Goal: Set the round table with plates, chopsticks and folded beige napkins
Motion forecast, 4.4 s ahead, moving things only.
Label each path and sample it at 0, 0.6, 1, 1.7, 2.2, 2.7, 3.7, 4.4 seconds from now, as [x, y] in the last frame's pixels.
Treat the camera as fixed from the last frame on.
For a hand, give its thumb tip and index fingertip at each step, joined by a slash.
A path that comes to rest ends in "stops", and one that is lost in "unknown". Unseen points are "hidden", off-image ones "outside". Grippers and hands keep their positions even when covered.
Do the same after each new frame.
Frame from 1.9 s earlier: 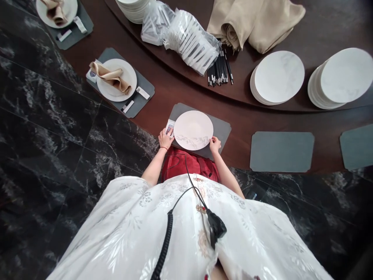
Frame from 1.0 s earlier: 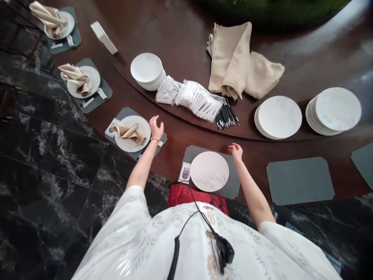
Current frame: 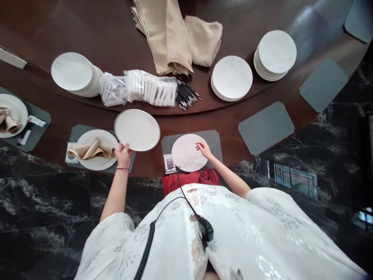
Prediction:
small white plate: [137, 130] [191, 154] [191, 153] stops
white chopstick rest: hidden hidden hidden hidden [86, 59] [180, 142] [206, 138] [208, 141]
pair of black chopsticks: hidden hidden hidden [182, 89] [182, 89] [178, 90] [226, 148] [230, 150]
left hand: [130, 143]/[129, 141] [178, 153]/[177, 154] [172, 142]/[168, 144] [122, 84]/[125, 80] [100, 68]/[86, 63] [184, 141]/[179, 142] [202, 142]/[201, 138] [203, 139]/[204, 139]
right hand: [198, 144]/[195, 145] [201, 154]/[202, 155] [203, 146]/[204, 146] [186, 93]/[187, 90] [185, 94]/[187, 93] [186, 95]/[186, 94] [227, 154]/[226, 154] [230, 156]/[229, 157]

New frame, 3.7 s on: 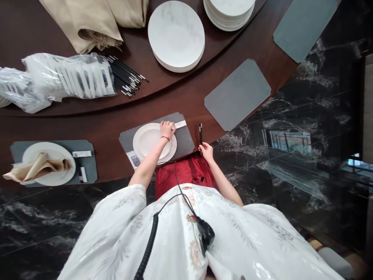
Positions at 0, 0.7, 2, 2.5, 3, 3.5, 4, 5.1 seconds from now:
white chopstick rest: [180, 124] [182, 128] [184, 128] [186, 128] [180, 130] stops
pair of black chopsticks: [200, 138] [203, 141] [188, 143] [193, 147] [190, 147] [175, 157] [178, 139] [169, 142]
left hand: [175, 129]/[175, 125] [176, 126]/[178, 125] [185, 135]/[190, 133] [181, 131]/[184, 127] [188, 141]/[190, 139] [179, 151]/[180, 154] [156, 141]/[162, 141] [114, 101]/[118, 100]
right hand: [199, 145]/[200, 144] [201, 148]/[202, 148] [185, 152]/[186, 150] [188, 155]/[190, 153] [185, 156]/[186, 153] [183, 150]/[181, 149] [176, 146]/[178, 148] [169, 147]/[174, 147]

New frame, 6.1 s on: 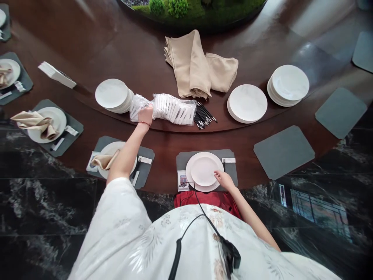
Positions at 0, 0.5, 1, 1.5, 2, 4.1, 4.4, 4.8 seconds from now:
small white sachet: [148, 109] [215, 175] [219, 177] [216, 179] stops
beige cloth napkin: [199, 66] [199, 66] [199, 66] [199, 66] [177, 68] hidden outside outside
left hand: [156, 113]/[156, 112] [212, 172]/[211, 165] [209, 182]/[206, 177] [202, 173]/[199, 171] [182, 163]/[182, 163] unknown
right hand: [215, 175]/[213, 174] [216, 178]/[213, 176] [221, 178]/[220, 178] [209, 149]/[208, 149] [189, 97]/[190, 96] unknown

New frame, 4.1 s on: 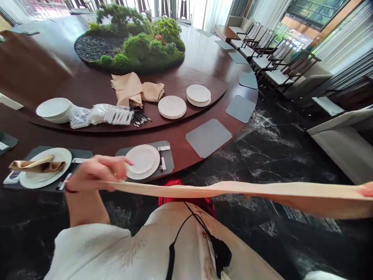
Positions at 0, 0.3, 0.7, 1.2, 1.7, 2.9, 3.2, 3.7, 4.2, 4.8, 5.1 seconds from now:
beige cloth napkin: hidden [195, 191] [214, 153] [206, 117] [214, 107] [217, 95] [232, 77] [207, 122] [205, 126] [228, 89] [221, 96]

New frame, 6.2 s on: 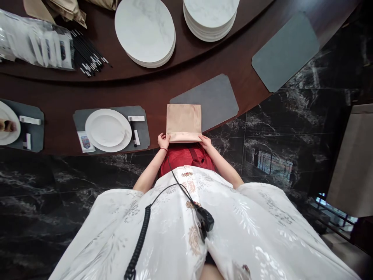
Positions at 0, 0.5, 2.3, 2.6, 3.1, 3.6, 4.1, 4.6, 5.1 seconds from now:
beige cloth napkin: [184, 123] [179, 124] [183, 138] [177, 141] [159, 135] [157, 136] [154, 134] [150, 133] [154, 136]
left hand: [170, 135]/[167, 134] [160, 129]/[160, 128] [182, 141]/[184, 134] [174, 138]/[175, 132] [160, 131]/[161, 129] [163, 136]/[167, 138] [163, 139]/[162, 140] [162, 139]/[162, 141] [160, 130]/[163, 130]

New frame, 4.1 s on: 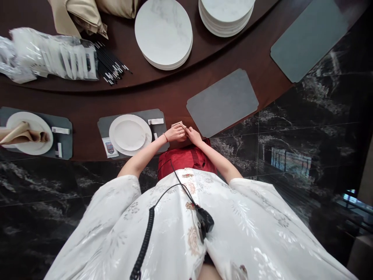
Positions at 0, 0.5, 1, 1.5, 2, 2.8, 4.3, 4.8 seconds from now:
beige cloth napkin: [180, 131] [177, 129] [179, 132] [184, 133] [120, 150] [119, 159] [144, 151] [144, 151]
large white marbled plate: [164, 32] [164, 32] [164, 32] [164, 32] [164, 32] [164, 32] [140, 31] [192, 75]
left hand: [185, 137]/[184, 137] [185, 137]/[184, 138] [181, 128]/[184, 128] [177, 129]/[178, 126] [144, 148]/[139, 145] [139, 156]/[134, 157] [149, 90]/[146, 93] [179, 103]/[176, 105]
right hand: [187, 135]/[184, 129] [186, 136]/[179, 135] [188, 138]/[182, 139] [184, 134]/[184, 132] [148, 142]/[147, 139] [146, 127]/[144, 124] [162, 10]/[163, 26] [198, 68]/[202, 69]

